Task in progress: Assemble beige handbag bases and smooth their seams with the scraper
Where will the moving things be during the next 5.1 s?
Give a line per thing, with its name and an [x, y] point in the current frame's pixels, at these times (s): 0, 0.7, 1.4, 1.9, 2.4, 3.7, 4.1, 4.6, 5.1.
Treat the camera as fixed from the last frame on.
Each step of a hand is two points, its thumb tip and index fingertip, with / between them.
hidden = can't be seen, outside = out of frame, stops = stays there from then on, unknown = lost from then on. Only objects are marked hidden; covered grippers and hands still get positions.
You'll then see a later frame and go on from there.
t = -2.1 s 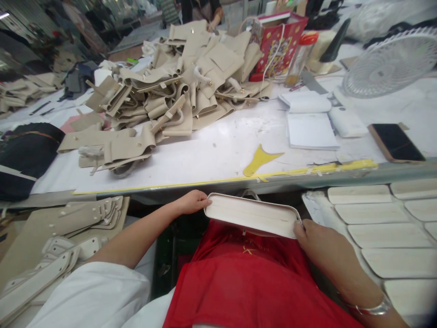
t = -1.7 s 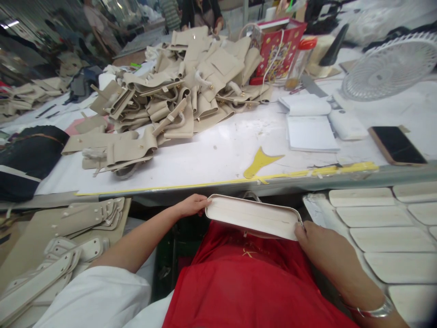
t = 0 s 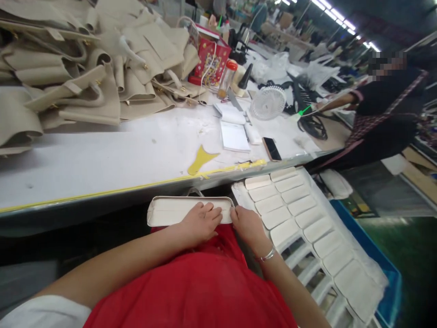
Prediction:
beige handbag with white base: [190, 210] [189, 211] [194, 206] [207, 207] [198, 206] [196, 213] [186, 213] [196, 211] [202, 208]
right hand: [232, 209]/[235, 218] [233, 207]/[236, 215] [234, 216]/[235, 219] [233, 217]/[237, 225] [231, 212]/[237, 216] [229, 204]/[234, 214] [187, 210]/[188, 211] [158, 221]/[153, 214] [162, 219]/[157, 212]

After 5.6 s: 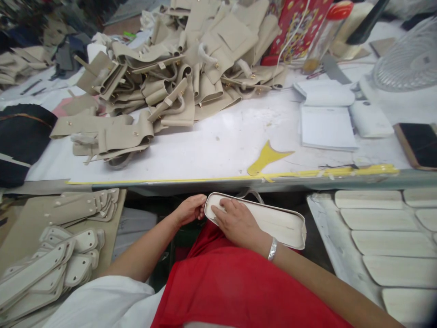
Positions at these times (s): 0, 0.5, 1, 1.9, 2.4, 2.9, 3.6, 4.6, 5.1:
beige handbag with white base: [258, 220] [257, 221] [254, 220] [251, 221] [249, 220] [249, 223] [252, 225] [250, 221] [250, 222]
left hand: [207, 197]/[203, 206] [212, 203]/[204, 210] [212, 203]/[202, 210] [216, 202]/[202, 210] [226, 203]/[234, 191] [241, 204]/[249, 205] [256, 209]/[265, 213] [237, 209]/[245, 210] [214, 204]/[223, 203]
right hand: [218, 217]/[213, 209] [219, 217]/[212, 207] [228, 216]/[218, 203] [224, 222]/[216, 209] [271, 212]/[264, 205] [275, 215]/[269, 214] [286, 217]/[277, 214] [259, 210]/[266, 209] [234, 203]/[239, 200]

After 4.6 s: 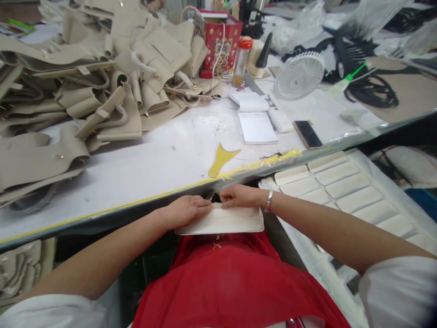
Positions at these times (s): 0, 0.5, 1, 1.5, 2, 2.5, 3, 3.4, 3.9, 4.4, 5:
beige handbag with white base: [220, 220] [219, 221] [219, 224] [221, 228] [221, 225] [221, 222] [219, 220] [217, 217] [220, 212] stops
left hand: [205, 213]/[214, 211] [182, 215]/[191, 212] [185, 217]/[192, 214] [236, 242]/[235, 240] [234, 237]/[233, 235] [235, 234]/[232, 234] [235, 230]/[232, 229] [232, 229]/[230, 230] [235, 223]/[232, 224] [221, 219]/[219, 220] [217, 218]/[216, 219]
right hand: [224, 208]/[230, 204] [202, 208]/[206, 204] [243, 209]/[248, 207] [261, 248]/[259, 240] [258, 242]/[256, 241] [256, 237]/[253, 238] [257, 231]/[266, 221] [246, 230]/[246, 247] [243, 226]/[238, 232] [237, 220]/[230, 228] [222, 221]/[215, 229]

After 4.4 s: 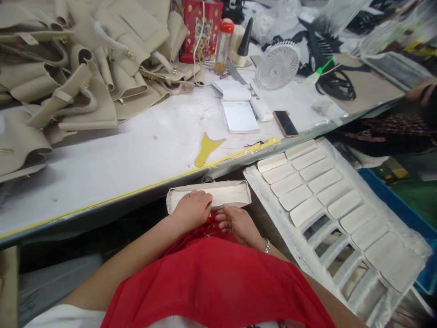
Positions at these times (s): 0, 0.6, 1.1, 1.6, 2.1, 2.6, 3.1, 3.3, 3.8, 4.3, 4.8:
beige handbag with white base: [209, 196] [207, 196] [202, 195] [202, 197] [199, 206] [198, 207] [204, 209] [205, 208] [210, 209] [213, 208] [213, 211]
yellow plastic scraper: [207, 148] [207, 148] [207, 148] [207, 148] [207, 148] [206, 150] [214, 140] [244, 147] [251, 200] [244, 201] [244, 203]
left hand: [210, 205]/[208, 207] [206, 205]/[205, 206] [182, 204]/[180, 208] [171, 209]/[174, 213] [160, 216]/[169, 207] [227, 225]/[222, 189] [230, 220]/[220, 191] [243, 222]/[235, 190] [243, 184]/[238, 190] [244, 177]/[242, 186] [238, 190]/[229, 199]
right hand: [224, 205]/[219, 212] [211, 207]/[205, 215] [199, 205]/[193, 212] [186, 209]/[177, 218] [168, 217]/[156, 232] [200, 152]/[214, 147] [220, 153]/[221, 147] [249, 155]/[247, 154] [255, 207]/[251, 199] [244, 191]/[246, 192] [239, 192]/[244, 193]

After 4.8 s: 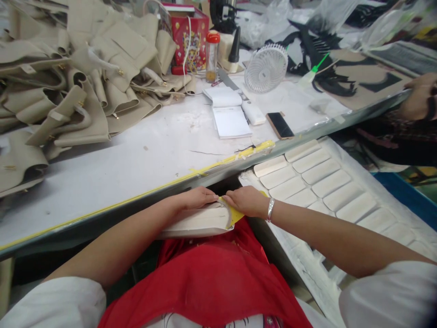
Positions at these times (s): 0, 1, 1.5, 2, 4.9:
beige handbag with white base: [195, 221] [194, 221] [187, 219] [184, 220] [181, 221]
yellow plastic scraper: [236, 210] [229, 194] [264, 243] [246, 238] hidden
left hand: [220, 198]/[214, 207] [206, 230]/[204, 199] [227, 235]/[225, 200] [225, 230]/[225, 201] [213, 238]/[209, 207]
right hand: [223, 199]/[230, 200] [213, 188]/[224, 185] [256, 245]/[256, 241] [238, 235]/[236, 232] unknown

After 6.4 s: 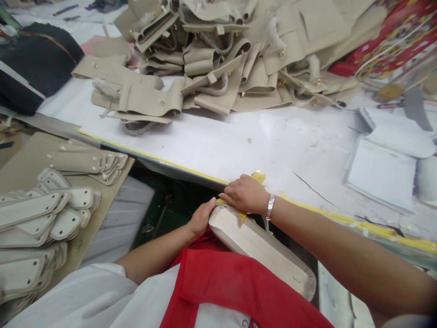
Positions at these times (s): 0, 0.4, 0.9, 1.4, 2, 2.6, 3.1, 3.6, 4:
beige handbag with white base: hidden [263, 248] [255, 247] [255, 246] [264, 248] [271, 250] [273, 252] [275, 252] [255, 248]
yellow plastic scraper: [244, 198] [245, 213] [267, 237] [222, 266] [207, 245] [215, 240] [203, 237] [208, 233] [274, 187]
right hand: [220, 196]/[231, 198] [226, 200]/[236, 204] [248, 213]/[261, 223] [222, 259]/[221, 262] [219, 238]/[217, 247] [225, 236]/[219, 246] [213, 227]/[206, 241] [220, 224]/[211, 242] [290, 192]/[284, 201]

